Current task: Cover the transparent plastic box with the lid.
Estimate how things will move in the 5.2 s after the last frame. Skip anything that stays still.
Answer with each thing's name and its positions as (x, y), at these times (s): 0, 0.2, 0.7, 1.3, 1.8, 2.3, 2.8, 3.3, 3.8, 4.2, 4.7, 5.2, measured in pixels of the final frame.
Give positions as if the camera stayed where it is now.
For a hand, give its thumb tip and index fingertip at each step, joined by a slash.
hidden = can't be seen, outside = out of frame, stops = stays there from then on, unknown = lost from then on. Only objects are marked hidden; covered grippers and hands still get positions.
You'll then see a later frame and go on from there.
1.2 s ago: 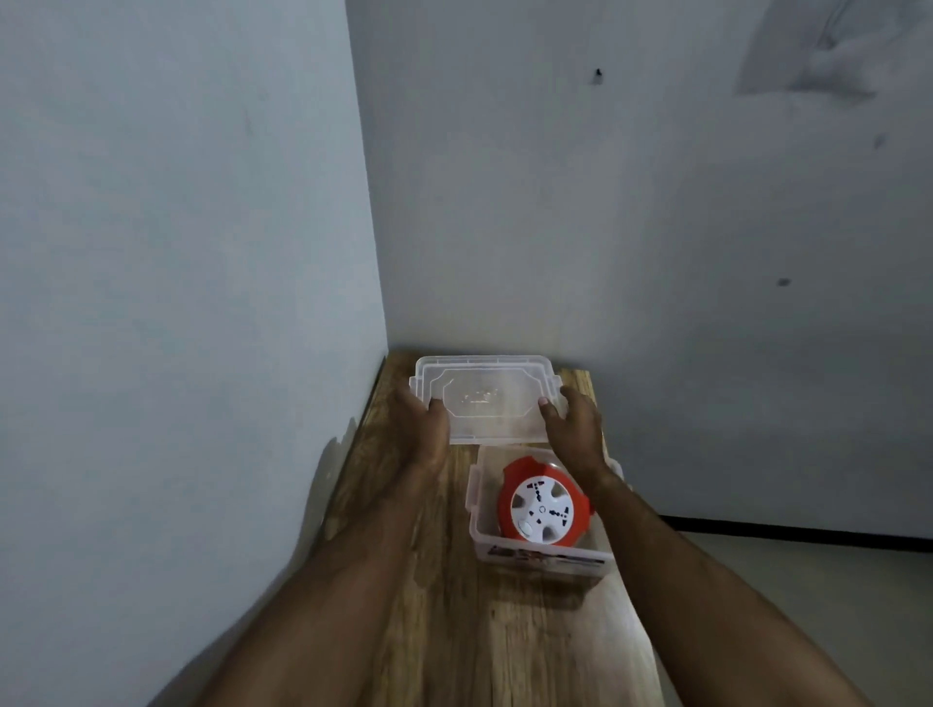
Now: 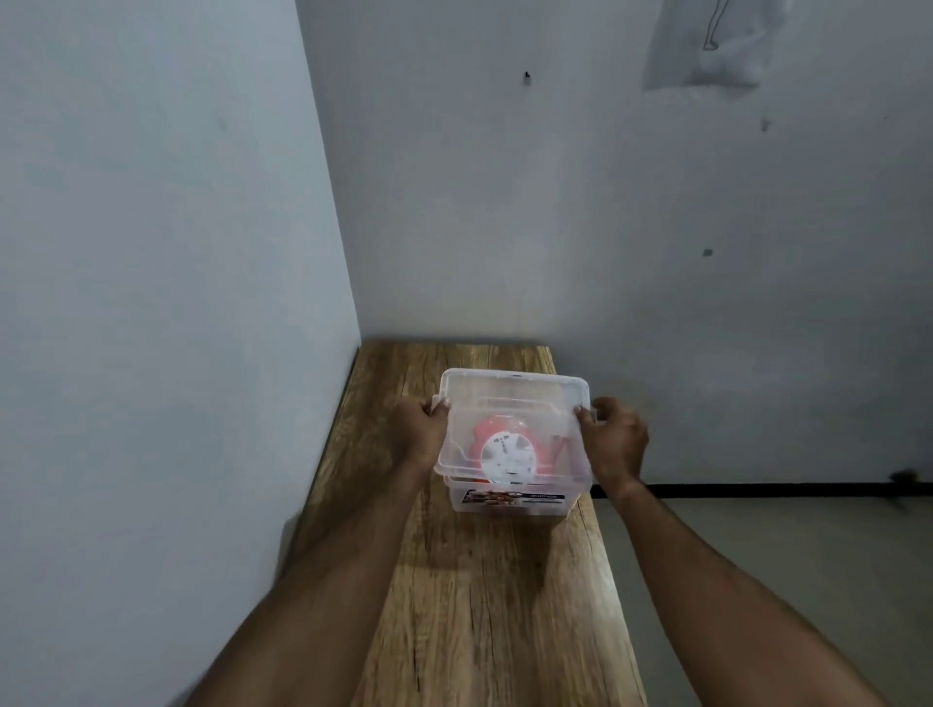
transparent plastic lid: (513, 424) (511, 437) (513, 441) (514, 443) (516, 445) (510, 443) stops
left hand: (446, 402)/(444, 414) (450, 420)/(442, 432) (452, 426)/(448, 436) (456, 427)/(453, 434) (487, 434)/(467, 406) (516, 439)/(488, 418) (511, 442)/(488, 414) (458, 420)/(441, 424) (458, 424)/(436, 422) (456, 424)/(447, 423) (501, 440)/(483, 415) (479, 429)/(445, 397)
right hand: (581, 406)/(592, 402) (578, 419)/(579, 424) (575, 430)/(575, 438) (580, 434)/(576, 441) (573, 430)/(568, 439) (570, 429)/(578, 442) (522, 429)/(539, 416) (526, 423)/(540, 427) (526, 423)/(539, 424) (524, 421)/(539, 425) (519, 428)/(538, 432) (525, 425)/(569, 409)

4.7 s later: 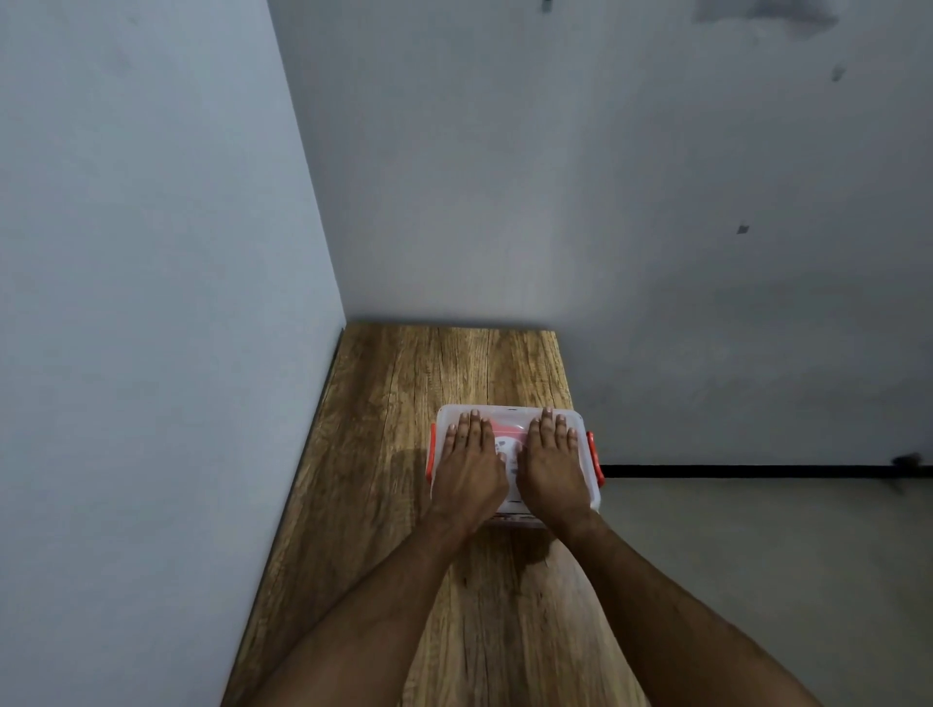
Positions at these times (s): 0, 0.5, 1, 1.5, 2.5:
transparent plastic lid: (513, 458) (510, 455) (497, 438) (463, 347) (454, 329)
transparent plastic box with red latches: (513, 472) (510, 469) (497, 449) (463, 360) (454, 339)
left hand: (502, 457)/(481, 425) (476, 444)/(438, 405) (467, 423)/(443, 431) (433, 334)/(409, 343) (441, 336)/(423, 307)
right hand: (523, 444)/(543, 442) (530, 440)/(580, 419) (523, 419)/(551, 425) (485, 327)/(513, 341) (458, 332)/(471, 307)

